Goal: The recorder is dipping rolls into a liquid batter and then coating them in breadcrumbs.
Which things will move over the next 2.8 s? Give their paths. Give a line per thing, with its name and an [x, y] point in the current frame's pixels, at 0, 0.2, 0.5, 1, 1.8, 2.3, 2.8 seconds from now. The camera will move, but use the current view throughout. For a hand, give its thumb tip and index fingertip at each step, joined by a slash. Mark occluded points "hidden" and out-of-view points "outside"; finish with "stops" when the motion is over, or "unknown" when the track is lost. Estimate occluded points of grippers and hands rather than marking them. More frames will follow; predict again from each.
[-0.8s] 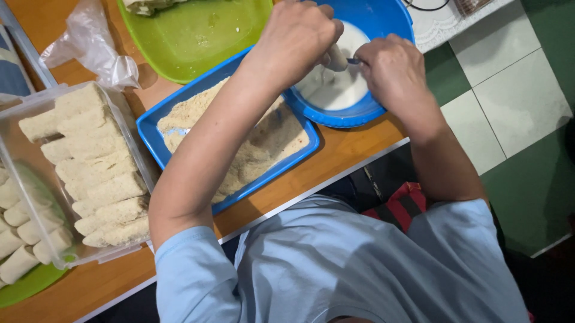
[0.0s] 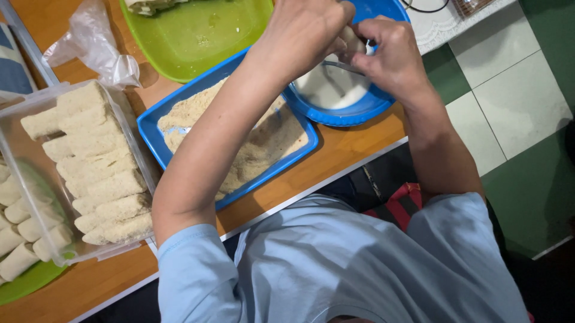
pale dough roll: [351, 42] [352, 40] [353, 41] [357, 39] [244, 115] [221, 130] [220, 126]
left hand: [338, 46]/[336, 27] [339, 46]/[336, 26] [344, 48]/[343, 26] [346, 45]/[341, 25] [236, 126]/[224, 111] [211, 158]/[192, 131] [210, 176]/[207, 162]
right hand: [347, 58]/[355, 41] [346, 56]/[355, 42] [349, 58]/[357, 41] [356, 53]/[359, 26] [252, 126]/[243, 100] [235, 132]/[227, 117] [237, 183]/[214, 159]

